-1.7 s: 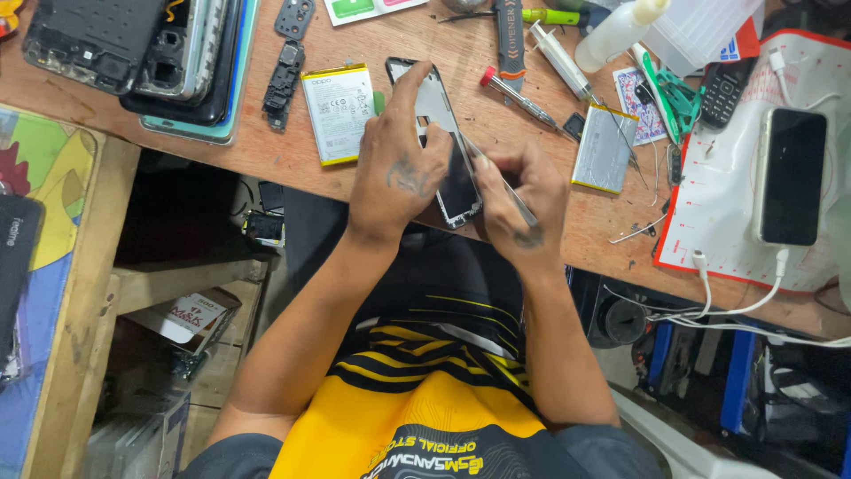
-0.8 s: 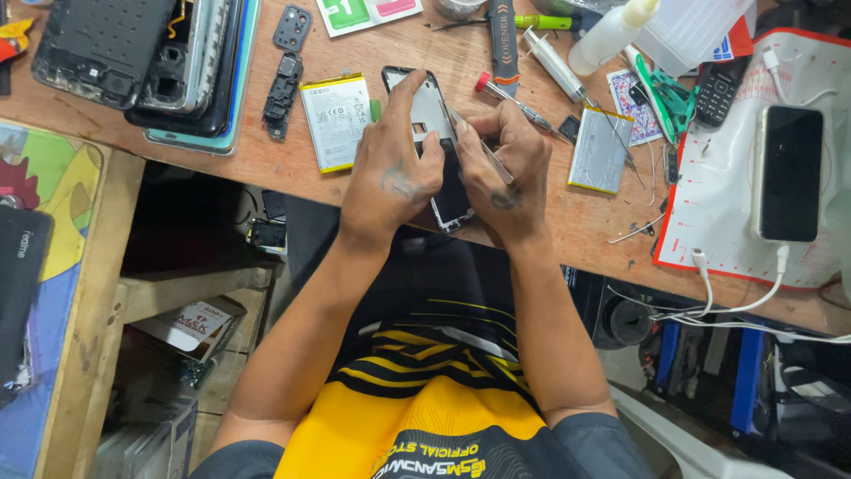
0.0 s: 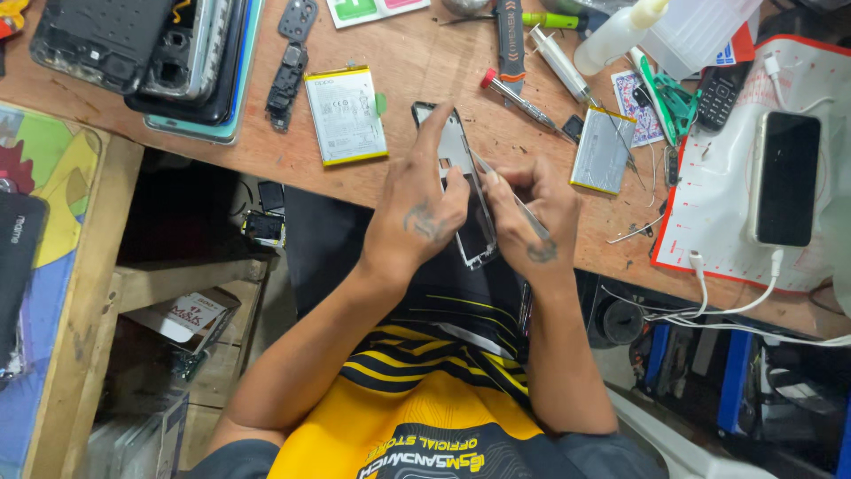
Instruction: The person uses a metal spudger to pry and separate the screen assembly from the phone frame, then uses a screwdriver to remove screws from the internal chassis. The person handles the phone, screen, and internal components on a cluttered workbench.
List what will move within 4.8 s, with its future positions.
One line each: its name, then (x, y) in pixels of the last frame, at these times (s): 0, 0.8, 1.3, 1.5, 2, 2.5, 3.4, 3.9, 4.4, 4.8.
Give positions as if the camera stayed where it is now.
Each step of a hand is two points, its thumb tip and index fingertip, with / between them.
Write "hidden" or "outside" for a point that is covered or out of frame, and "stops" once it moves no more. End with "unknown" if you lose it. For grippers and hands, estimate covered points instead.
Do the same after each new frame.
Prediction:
phone frame: (456, 184) (453, 192) (453, 192) (453, 190) (454, 187) (451, 187) (444, 193) (443, 190) (443, 226) (318, 200)
metal tweezers: (513, 198) (507, 196) (499, 175) (507, 187) (503, 162) (512, 160) (536, 206) (604, 194) (529, 203) (540, 205)
left hand: (451, 171)/(440, 105) (453, 179)/(441, 114) (453, 178)/(440, 115) (453, 178)/(441, 114) (453, 173)/(443, 111) (450, 172)/(441, 110) (456, 179)/(463, 145) (452, 173)/(456, 178) (450, 229)/(465, 210) (345, 194)/(329, 151)
right hand: (493, 174)/(500, 183) (489, 169)/(494, 176) (484, 154)/(490, 161) (489, 164)/(494, 171) (483, 143)/(488, 148) (494, 139)/(501, 141) (509, 188)/(509, 179) (583, 183)/(565, 166) (506, 201)/(505, 168) (514, 204)/(512, 178)

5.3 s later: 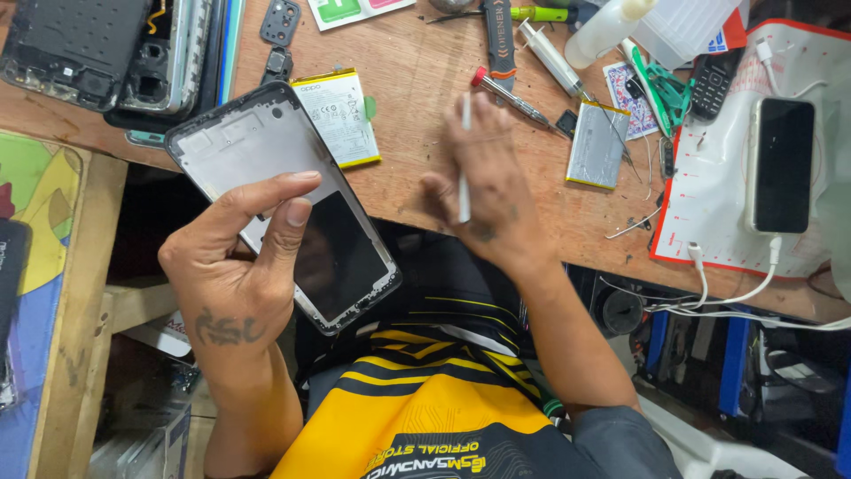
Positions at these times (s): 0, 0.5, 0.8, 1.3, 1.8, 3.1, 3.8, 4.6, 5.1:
phone frame: (290, 209) (274, 216) (335, 219) (443, 189) (443, 172) (418, 219) (397, 203) (359, 194) (390, 223)
metal tweezers: (464, 160) (447, 270) (491, 237) (520, 195) (512, 212) (541, 174) (544, 191) (516, 253) (525, 164)
left hand: (311, 196)/(301, 172) (277, 188)/(276, 165) (337, 194)/(342, 183) (411, 159)/(388, 75) (471, 249)/(409, 146) (483, 252)/(437, 154) (466, 228)/(408, 146) (430, 212)/(368, 132) (452, 246)/(401, 157)
right hand: (438, 181)/(448, 127) (429, 250)/(426, 211) (456, 222)/(461, 203) (477, 206)/(489, 182) (464, 209)/(483, 197) (486, 172)/(503, 161) (493, 174)/(521, 175) (480, 259)/(481, 247) (468, 168)/(492, 146)

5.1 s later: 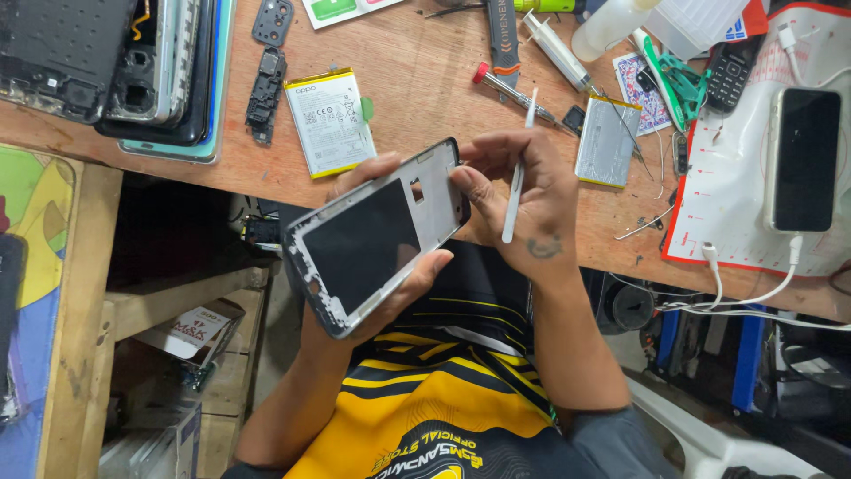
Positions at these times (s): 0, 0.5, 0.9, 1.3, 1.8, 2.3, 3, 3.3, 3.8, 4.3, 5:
phone frame: (379, 233) (417, 249) (402, 243) (399, 239) (367, 207) (385, 221) (421, 240) (410, 238) (392, 220) (389, 194) (411, 198)
metal tweezers: (519, 168) (499, 182) (514, 182) (512, 188) (518, 246) (541, 257) (503, 241) (491, 240) (497, 232) (488, 222) (541, 211)
left hand: (444, 254)/(388, 167) (462, 265)/(422, 183) (462, 255)/(412, 178) (456, 253)/(406, 173) (432, 223)/(376, 148) (434, 228)/(386, 173) (460, 233)/(413, 203) (456, 229)/(403, 195) (457, 224)/(386, 171) (409, 249)/(360, 178) (458, 214)/(440, 119)
right hand: (461, 173)/(484, 150) (463, 169)/(475, 163) (462, 164)/(487, 162) (464, 176)/(488, 170) (475, 235)/(483, 223) (518, 241)/(501, 213) (474, 217)/(488, 215) (467, 215)/(478, 212) (470, 213)/(477, 199) (452, 213)/(462, 203) (542, 202)/(531, 167)

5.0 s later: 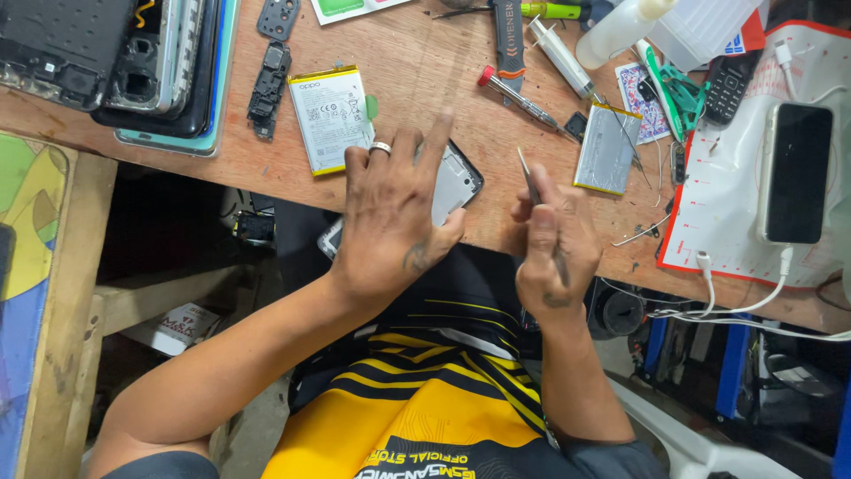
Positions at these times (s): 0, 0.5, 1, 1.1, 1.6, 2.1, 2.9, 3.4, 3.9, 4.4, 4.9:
metal tweezers: (543, 216) (511, 242) (512, 243) (511, 244) (519, 230) (540, 215) (557, 220) (525, 230) (525, 217) (525, 221) (518, 210)
right hand: (544, 206)/(534, 171) (505, 221)/(502, 207) (505, 223)/(500, 210) (505, 224)/(500, 211) (507, 212)/(503, 200) (520, 195)/(512, 185) (544, 204)/(536, 190) (512, 208)/(508, 195) (507, 203)/(505, 187) (507, 205)/(505, 189) (498, 197)/(496, 178)

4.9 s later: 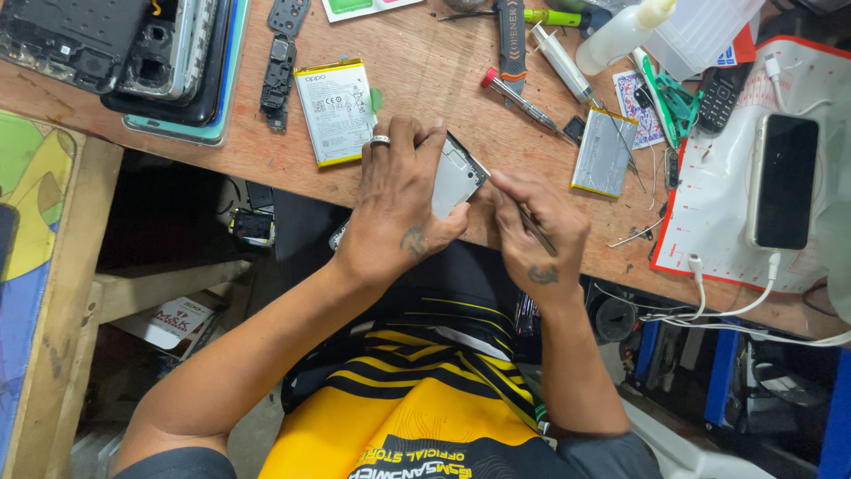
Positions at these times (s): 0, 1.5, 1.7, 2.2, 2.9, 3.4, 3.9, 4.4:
phone frame: (415, 194) (433, 199) (434, 201) (415, 198) (405, 225) (428, 184) (452, 125) (423, 128)
metal tweezers: (519, 209) (537, 188) (544, 194) (546, 180) (546, 181) (534, 194) (505, 230) (543, 190)
left hand: (461, 211)/(436, 120) (470, 190)/(464, 113) (475, 175)/(478, 164) (489, 331)/(488, 309) (413, 253)/(426, 281) (426, 197)/(420, 243) (436, 158)/(411, 166) (408, 143)/(389, 118)
right hand: (500, 195)/(499, 177) (518, 173)/(509, 161) (536, 182)/(521, 173) (515, 183)/(523, 168) (512, 172)/(513, 152) (479, 248)/(508, 177) (522, 192)/(496, 181) (535, 198)/(532, 165)

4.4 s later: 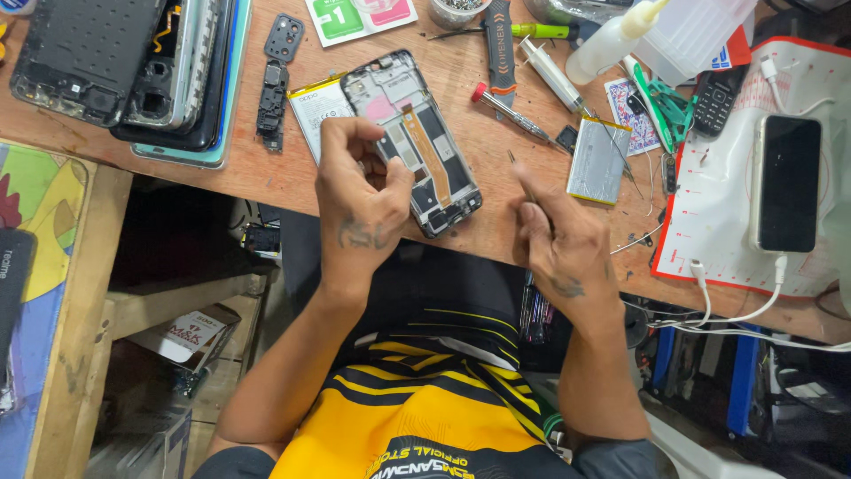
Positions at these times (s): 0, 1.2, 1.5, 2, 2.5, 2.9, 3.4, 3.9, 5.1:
phone frame: (414, 144) (430, 138) stops
metal tweezers: (532, 200) (486, 157) stops
red-capped screwdriver: (512, 116) (554, 152) (508, 178) (487, 179) (482, 179) (461, 183) (473, 184) (482, 182) (503, 175)
left hand: (400, 158)/(380, 135) (451, 223)/(449, 164) (448, 223)/(442, 182) (447, 224)/(439, 187) (443, 229)/(439, 185) (430, 224)/(438, 187) (438, 223)/(438, 190) (439, 224)/(437, 188) (447, 215)/(440, 193)
right hand: (526, 208)/(523, 175) (518, 155)/(545, 140) (484, 193)/(565, 128) (469, 193)/(513, 134) (463, 189)/(505, 133) (458, 193)/(468, 146) (476, 194)/(488, 147) (478, 198)/(506, 145) (498, 184)/(543, 137)

